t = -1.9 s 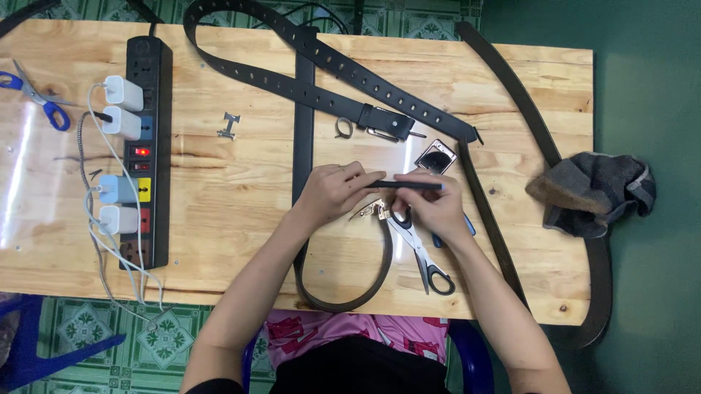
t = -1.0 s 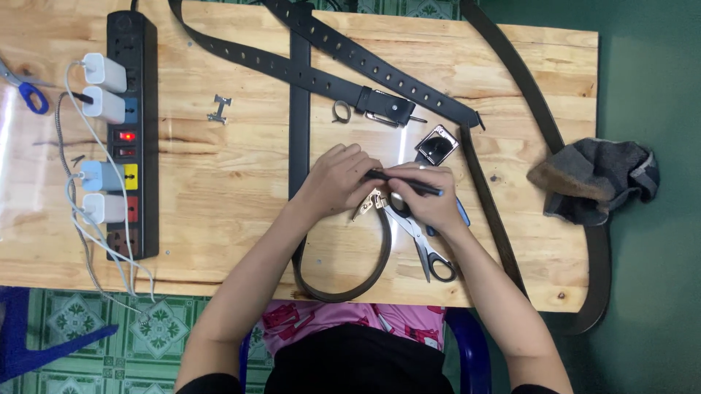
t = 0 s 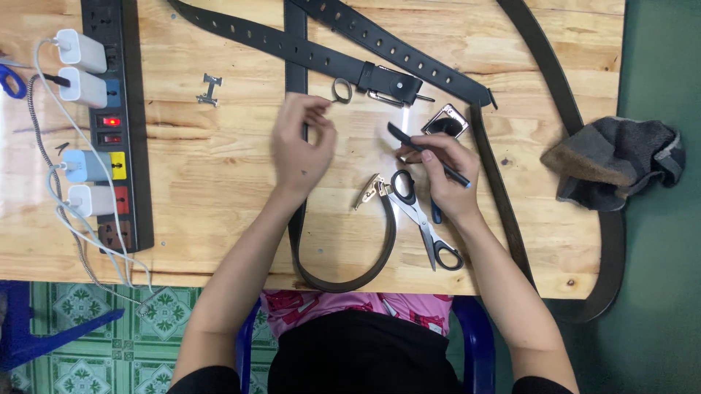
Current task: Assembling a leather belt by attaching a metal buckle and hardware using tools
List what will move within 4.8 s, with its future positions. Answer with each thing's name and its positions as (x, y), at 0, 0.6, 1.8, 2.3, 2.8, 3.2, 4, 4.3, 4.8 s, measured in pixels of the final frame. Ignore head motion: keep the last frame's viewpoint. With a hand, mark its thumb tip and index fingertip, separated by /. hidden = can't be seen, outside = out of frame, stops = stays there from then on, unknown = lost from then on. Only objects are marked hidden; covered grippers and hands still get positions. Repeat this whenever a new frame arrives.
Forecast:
black pen: (428, 154) (406, 167) (372, 153) (380, 150) (375, 154) (375, 152) (388, 149) (392, 152) (378, 133)
left hand: (325, 122)/(330, 103) (377, 160)/(381, 152) (358, 156)/(372, 141) (364, 156)/(365, 138) (358, 161)/(364, 145) (358, 161)/(367, 146) (369, 153)/(370, 136) (372, 148)/(370, 146) (367, 144)/(356, 144)
right hand: (422, 149)/(410, 141) (388, 164)/(394, 161) (394, 159)/(394, 150) (392, 157)/(394, 149) (389, 157)/(389, 149) (392, 156)/(394, 149) (399, 156)/(403, 156) (404, 153)/(408, 156) (415, 150)/(435, 128)

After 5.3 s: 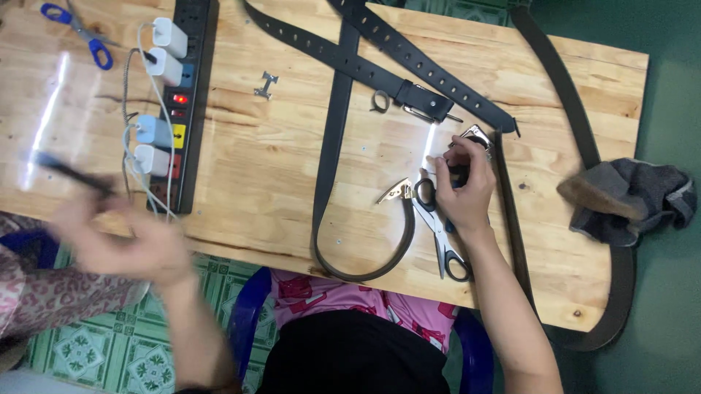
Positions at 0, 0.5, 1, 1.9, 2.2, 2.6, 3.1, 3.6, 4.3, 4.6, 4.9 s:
black pen: (77, 175) (83, 149) (84, 152) (84, 152) hidden hidden hidden hidden hidden hidden hidden
small H-shaped metal piece: (265, 85) (265, 85) (265, 85) (428, 152) (447, 160) (446, 146) (465, 148) hidden hidden hidden hidden
left hand: (97, 209)/(106, 193) (81, 170)/(61, 165) (281, 130)/(276, 109) (423, 152)/(430, 139) (431, 159)/(438, 135) (322, 146)/(324, 137) (316, 143)/(330, 135) (324, 148)/(330, 134) (290, 90)/(282, 70) (310, 113)/(277, 81) (303, 117)/(259, 88)
right hand: (442, 157)/(453, 140) (451, 162)/(461, 147) (451, 159)/(455, 146) (443, 167)/(454, 145) (454, 155)/(457, 153) (450, 150)/(451, 147) (468, 150)/(469, 143) (477, 150)/(476, 150) (470, 152)/(468, 152) (465, 153)/(463, 153) (463, 153)/(460, 152)

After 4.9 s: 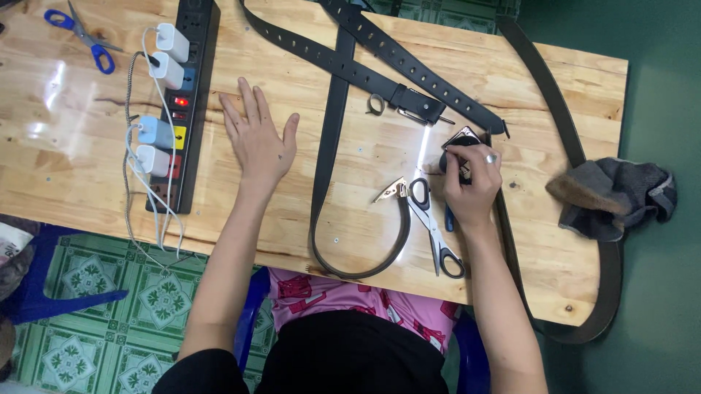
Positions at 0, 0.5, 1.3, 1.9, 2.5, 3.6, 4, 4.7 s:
dark leather belt with gold buckle: (399, 189) (399, 189) (399, 189) (401, 185) (392, 160) (402, 168) stops
left hand: (298, 117)/(255, 90) (295, 118)/(258, 94) (294, 117)/(258, 92) (394, 184)/(402, 177) (402, 147)/(398, 115) (409, 162)/(409, 151) (406, 166)/(402, 157) (407, 147)/(407, 131)
right hand: (451, 149)/(449, 148) (449, 149)/(447, 149) (451, 150)/(447, 150) (469, 151)/(466, 143) (417, 166)/(424, 154) (428, 161)/(426, 140) (426, 164)/(421, 145) (424, 165)/(427, 138)

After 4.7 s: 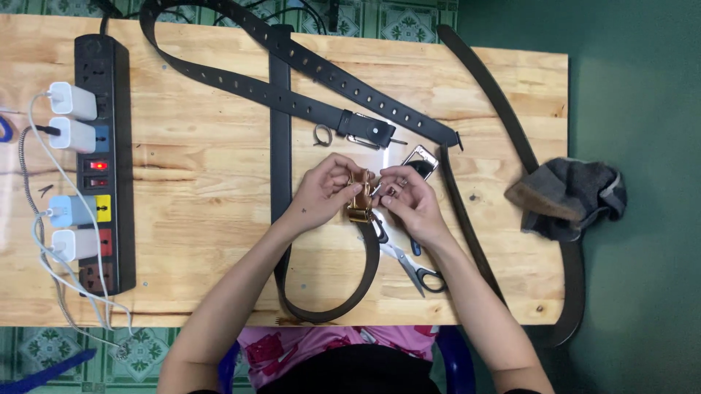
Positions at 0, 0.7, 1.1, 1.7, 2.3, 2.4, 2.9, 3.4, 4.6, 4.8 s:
small H-shaped metal piece: (377, 188) (375, 190) (378, 189) (380, 190) (374, 189) (374, 189) (395, 182) (410, 178) (412, 169) (414, 172)
dark leather belt with gold buckle: (359, 200) (365, 209) (365, 209) (368, 207) (368, 209) (367, 208) (364, 202) (363, 207) (378, 201) (375, 194)
left hand: (362, 186)/(359, 168) (366, 202)/(364, 193) (367, 203)/(365, 193) (370, 206)/(369, 190) (367, 205)/(371, 192) (363, 199)/(370, 189) (360, 189)/(362, 172) (367, 211)/(370, 170) (380, 209)/(376, 159) (376, 205)/(364, 152)
right hand: (382, 200)/(381, 172) (382, 198)/(382, 178) (384, 194)/(380, 179) (380, 195)/(380, 179) (376, 193)/(375, 186) (378, 191)/(374, 186) (393, 187)/(397, 168) (408, 180)/(420, 160) (411, 173)/(423, 155) (408, 178)/(420, 162)

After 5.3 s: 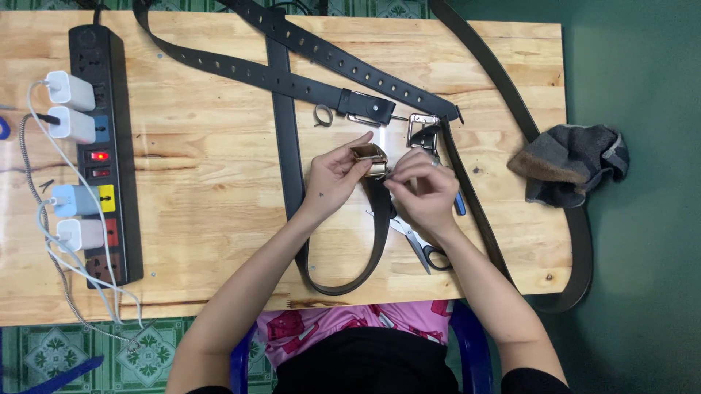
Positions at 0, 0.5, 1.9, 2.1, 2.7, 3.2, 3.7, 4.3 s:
small H-shaped metal piece: (389, 173) (383, 165) (375, 171) (371, 171) (374, 168) (373, 168) (373, 168) (369, 162)
right hand: (381, 181)/(392, 181) (375, 180)/(383, 176) (376, 177)/(376, 163) (371, 179)/(374, 165) (377, 170)/(374, 174) stops

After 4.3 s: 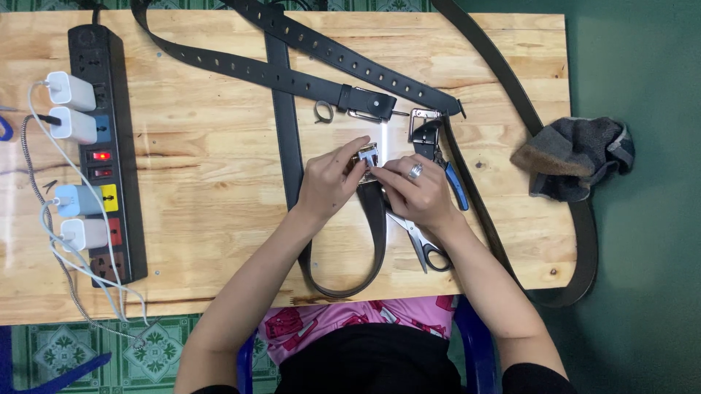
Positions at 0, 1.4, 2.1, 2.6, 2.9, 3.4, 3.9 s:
left hand: (363, 159)/(368, 140) (384, 179)/(379, 154) (359, 153)/(362, 157) (355, 151)/(359, 153) (356, 151)/(359, 153) (356, 151)/(359, 151) (362, 151)/(364, 142)
right hand: (379, 170)/(372, 172) (387, 164)/(389, 157) (382, 179)/(384, 159) outside outside outside (396, 150)/(415, 175)

